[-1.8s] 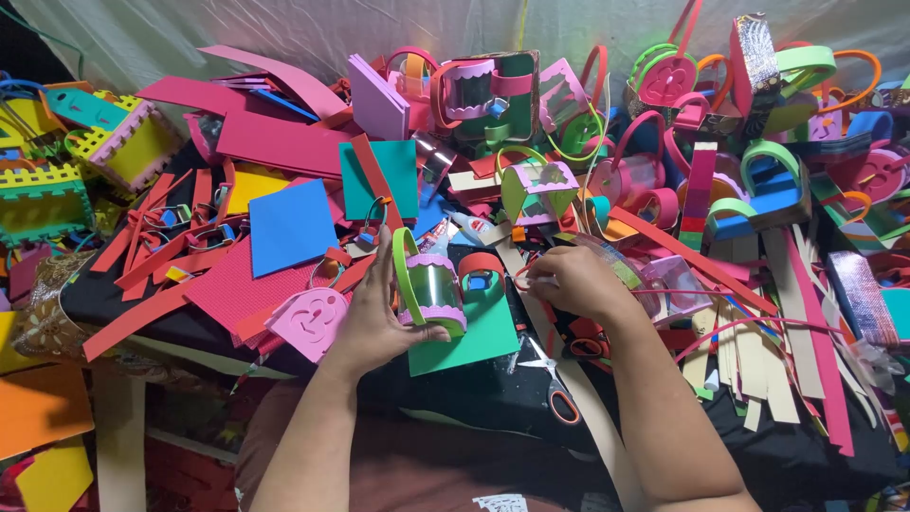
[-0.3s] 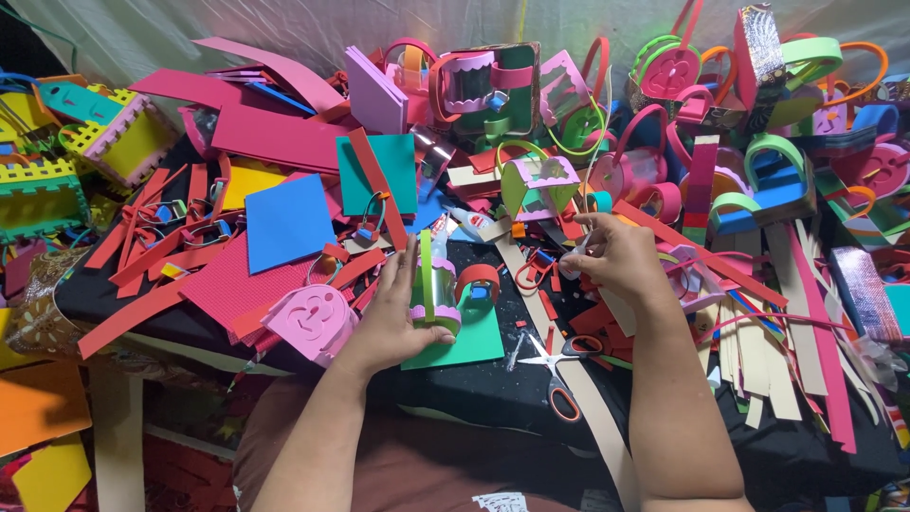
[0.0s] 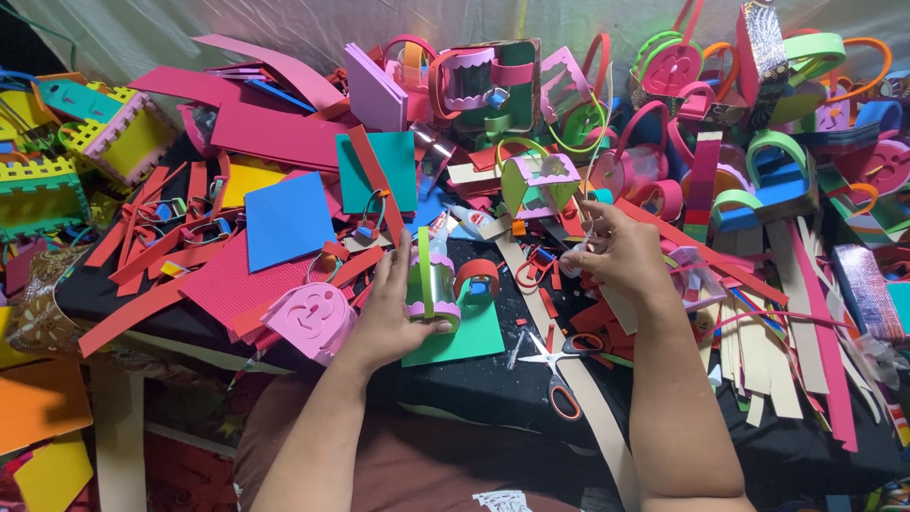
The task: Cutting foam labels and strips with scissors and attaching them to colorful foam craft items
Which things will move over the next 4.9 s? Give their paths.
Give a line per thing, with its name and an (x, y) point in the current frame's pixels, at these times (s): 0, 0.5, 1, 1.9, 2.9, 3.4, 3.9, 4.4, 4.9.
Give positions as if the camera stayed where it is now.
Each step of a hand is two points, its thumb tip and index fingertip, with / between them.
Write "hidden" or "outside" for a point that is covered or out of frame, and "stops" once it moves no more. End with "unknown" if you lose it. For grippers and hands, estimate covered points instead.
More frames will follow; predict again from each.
right hand: (567, 258)/(587, 203) (533, 242)/(533, 222) (498, 276)/(479, 242) (562, 310)/(568, 310) (528, 278)/(524, 261) (527, 269)/(530, 266) (507, 288)/(500, 277) (519, 273)/(516, 266) (545, 281)/(538, 275)

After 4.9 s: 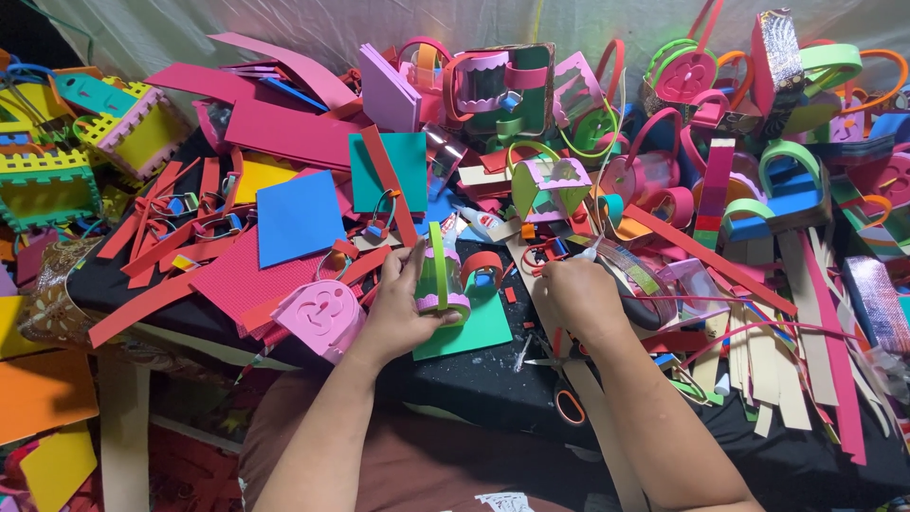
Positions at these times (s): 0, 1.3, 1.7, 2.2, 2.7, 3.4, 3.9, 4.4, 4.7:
right hand: (554, 285)/(546, 279) (527, 274)/(527, 261) (538, 270)/(540, 262) (501, 270)/(489, 235) (500, 270)/(483, 248) (497, 272)/(480, 251) (504, 280)/(499, 239) (552, 246)/(535, 226) (537, 255)/(510, 248)

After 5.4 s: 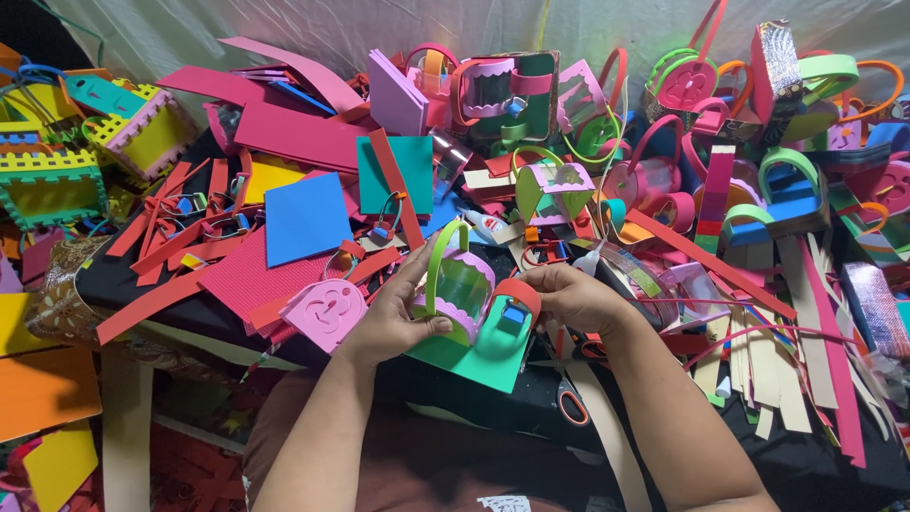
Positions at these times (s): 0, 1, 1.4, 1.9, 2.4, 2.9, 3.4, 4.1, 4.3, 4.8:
green and pink foam basket on a green base with a red arch: (471, 307) (459, 297) (460, 291) (465, 286) (464, 288) stops
left hand: (458, 332)/(442, 238) (467, 330)/(432, 242) (472, 321)/(429, 239) (472, 311)/(426, 238) (470, 324)/(416, 237) (463, 316)/(420, 239) (458, 314)/(421, 242) (455, 320)/(424, 240) stops
right hand: (516, 300)/(498, 297) (533, 273)/(524, 272) (551, 272)/(549, 273) (551, 274)/(550, 273) (528, 278)/(525, 273) (526, 268)/(523, 255) (506, 268)/(494, 245) (496, 290)/(502, 222) (490, 298)/(494, 226) (487, 300)/(492, 228)

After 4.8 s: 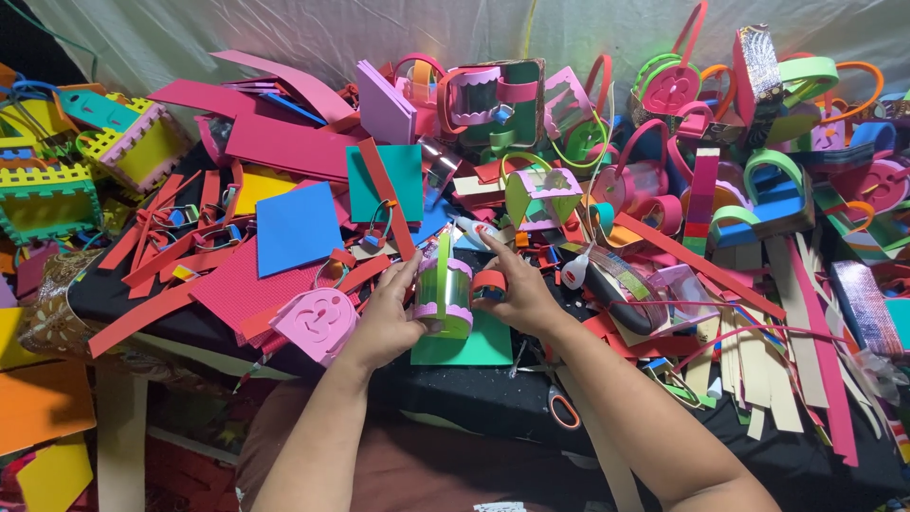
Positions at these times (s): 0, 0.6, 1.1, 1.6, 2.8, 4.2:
green and pink foam basket on a green base with a red arch: (456, 300) (457, 302) (455, 298) (458, 281) (479, 246) (438, 230)
left hand: (440, 329)/(415, 250) (442, 333)/(420, 251) (442, 329)/(414, 250) (445, 309)/(396, 244) (458, 306)/(422, 260) (412, 268)/(409, 260)
right hand: (478, 306)/(482, 234) (475, 306)/(480, 233) (486, 301)/(500, 219) (528, 252)/(518, 240) (531, 258)/(547, 220) (495, 322)/(496, 299)

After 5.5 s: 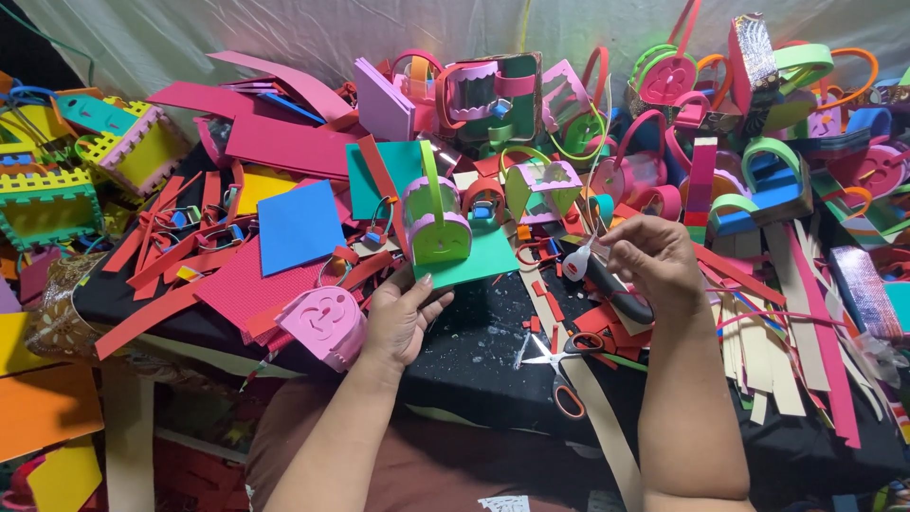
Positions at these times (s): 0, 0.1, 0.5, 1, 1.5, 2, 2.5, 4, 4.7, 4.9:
green and pink foam basket on a green base with a red arch: (455, 232) (459, 235) (466, 250) (467, 282) stops
lime and pink foam basket with clear window: (543, 191) (543, 191) (543, 191) (543, 191) (547, 190) (551, 157) (553, 161) (595, 161) stops
stack of cream and red foam strips: (483, 178) (483, 178) (483, 178) (483, 178) (483, 178) (483, 178) (483, 178) (492, 146) (514, 155) (517, 155)
left hand: (430, 273)/(424, 259) (434, 277)/(429, 261) (435, 287)/(426, 259) (427, 316)/(434, 299) (426, 322)/(421, 314) (515, 425)/(518, 411) (518, 408)/(533, 394) (513, 397)/(535, 385) stops
right hand: (611, 244)/(602, 239) (579, 265)/(569, 258) (534, 289)/(531, 290) (681, 205)/(666, 200) (583, 189)/(584, 172) (571, 138)/(571, 140) (580, 145)/(579, 135) (533, 167)/(527, 173) (550, 200)/(550, 196) (561, 209)/(559, 203)

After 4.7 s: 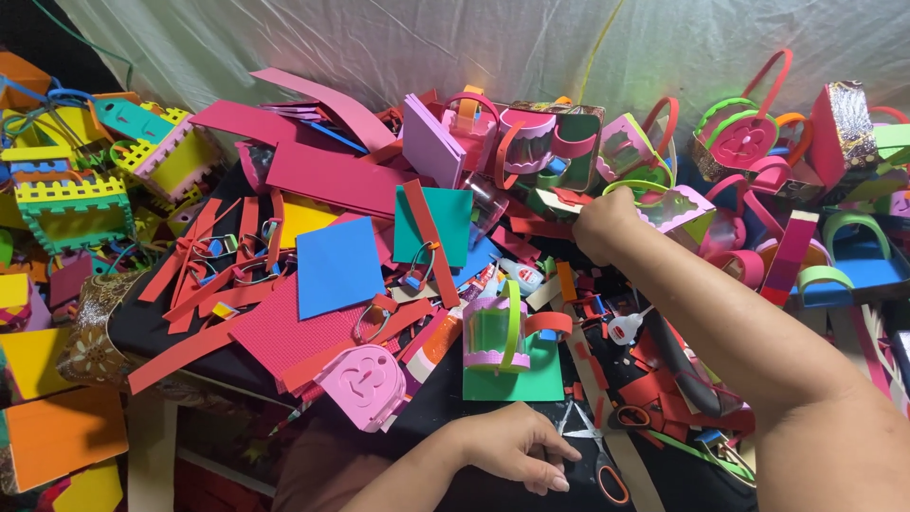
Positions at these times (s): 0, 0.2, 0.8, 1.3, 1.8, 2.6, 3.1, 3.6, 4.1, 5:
short pinkish-red foam strip: hidden hidden (578, 261) (575, 297) (533, 390) (518, 385) (517, 378) (519, 379) (522, 377) (550, 367)
stack of cream and red foam strips: (564, 201) (567, 201) (569, 181) (550, 212) stops
left hand: (560, 485)/(581, 462) (561, 487)/(581, 463) (561, 486)/(583, 459) (552, 414)/(555, 381) (511, 403)/(517, 377) (513, 400)/(506, 379) (505, 383)/(505, 374) (509, 387)/(505, 378) (508, 390)/(506, 380) (473, 359)/(462, 343)
right hand: (601, 252)/(599, 246) (612, 263)/(609, 255) (578, 239)/(589, 228) (598, 257)/(589, 278) (552, 386)/(542, 374) (529, 403)/(524, 374) (530, 394)/(531, 374) (527, 394)/(530, 374) (531, 398)/(544, 369) (551, 395)/(548, 355)

